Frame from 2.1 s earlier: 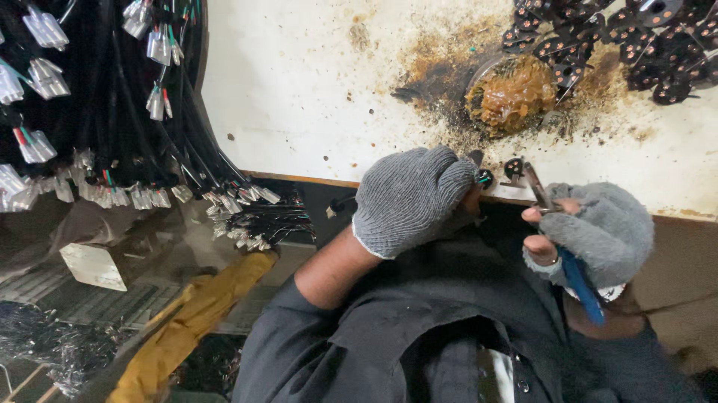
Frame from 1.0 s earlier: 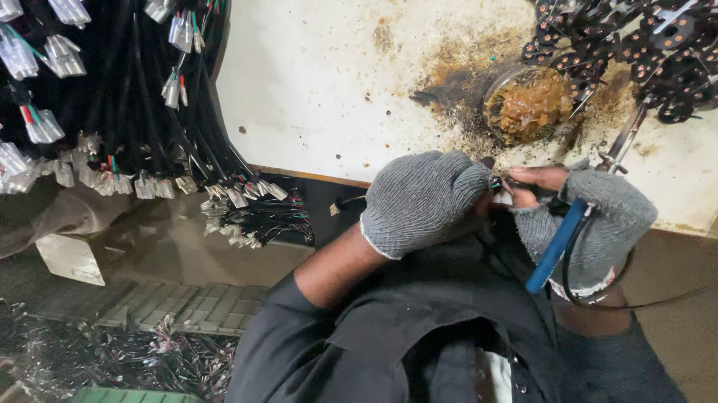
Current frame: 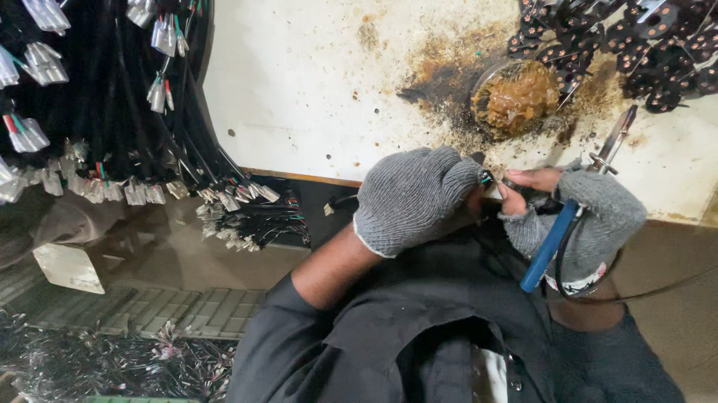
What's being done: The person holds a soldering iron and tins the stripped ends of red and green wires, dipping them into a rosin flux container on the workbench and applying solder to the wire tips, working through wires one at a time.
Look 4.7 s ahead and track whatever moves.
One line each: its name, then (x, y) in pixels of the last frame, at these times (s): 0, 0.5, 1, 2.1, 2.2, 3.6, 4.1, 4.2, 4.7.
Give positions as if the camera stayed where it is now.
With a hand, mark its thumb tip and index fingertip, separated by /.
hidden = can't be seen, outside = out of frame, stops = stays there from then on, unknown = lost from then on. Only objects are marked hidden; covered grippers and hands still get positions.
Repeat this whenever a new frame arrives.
blue-handled soldering iron: (574, 204) (593, 201) (564, 223) (560, 179) (561, 191) (541, 186) (541, 185) (545, 185) (550, 182)
black cable with connector and disc: (473, 185) (472, 183) (480, 187) (512, 296) (486, 277) outside outside stops
small black terminal disc: (510, 182) (529, 171) (527, 147) (518, 148) (511, 154) (507, 161) (508, 159) (506, 159) (502, 161)
left hand: (477, 208)/(468, 178) (475, 203)/(464, 182) (470, 202)/(459, 179) (498, 292)/(531, 273) (482, 260)/(481, 250) outside outside outside outside
right hand: (505, 193)/(569, 184) (513, 180)/(534, 174) (499, 201)/(501, 174) (529, 159)/(530, 155) (523, 162)/(530, 156) (494, 172)/(532, 150) (493, 170)/(524, 155) (493, 173)/(526, 152) (499, 173)/(518, 151)

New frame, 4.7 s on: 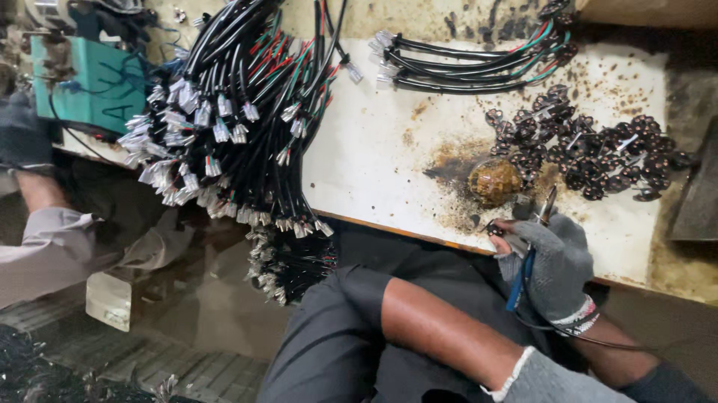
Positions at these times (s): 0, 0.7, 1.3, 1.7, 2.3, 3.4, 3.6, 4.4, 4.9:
blue-handled soldering iron: (531, 249) (532, 244) (607, 288) (580, 301) (561, 298) (556, 276) (556, 263) (555, 283) (535, 313)
black cable with red and green wires: hidden (319, 8) (467, 278) (470, 280) (466, 265) (440, 244) (437, 210) (467, 249) (469, 251)
left hand: outside (338, 65)/(325, 52) (438, 284)/(441, 273) (487, 297)/(475, 280) (481, 275)/(478, 269) (467, 244)/(457, 240) (467, 211)/(453, 210) (478, 260)/(475, 243) (476, 260)/(475, 239)
right hand: (495, 240)/(506, 224) (489, 234)/(522, 221) (529, 259)/(528, 257) (503, 281)/(514, 279) (499, 278)/(504, 277) (504, 255)/(532, 251) (504, 241)/(513, 241) (515, 286)/(528, 264) (510, 296)/(511, 288)

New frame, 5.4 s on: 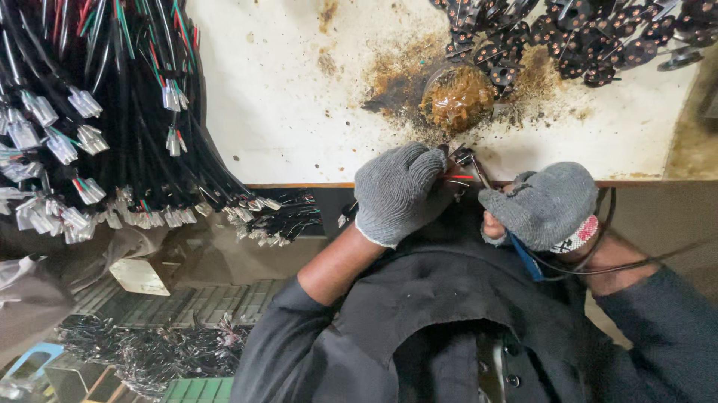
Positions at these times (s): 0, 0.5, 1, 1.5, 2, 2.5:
blue-handled soldering iron: (507, 222) (519, 224) (511, 222) (551, 187) (530, 167) (540, 173)
right hand: (489, 215)/(489, 214) (498, 216)/(492, 198) (494, 216)/(489, 201) (505, 175)/(508, 160) (478, 166)/(478, 157) (474, 174)/(481, 171)

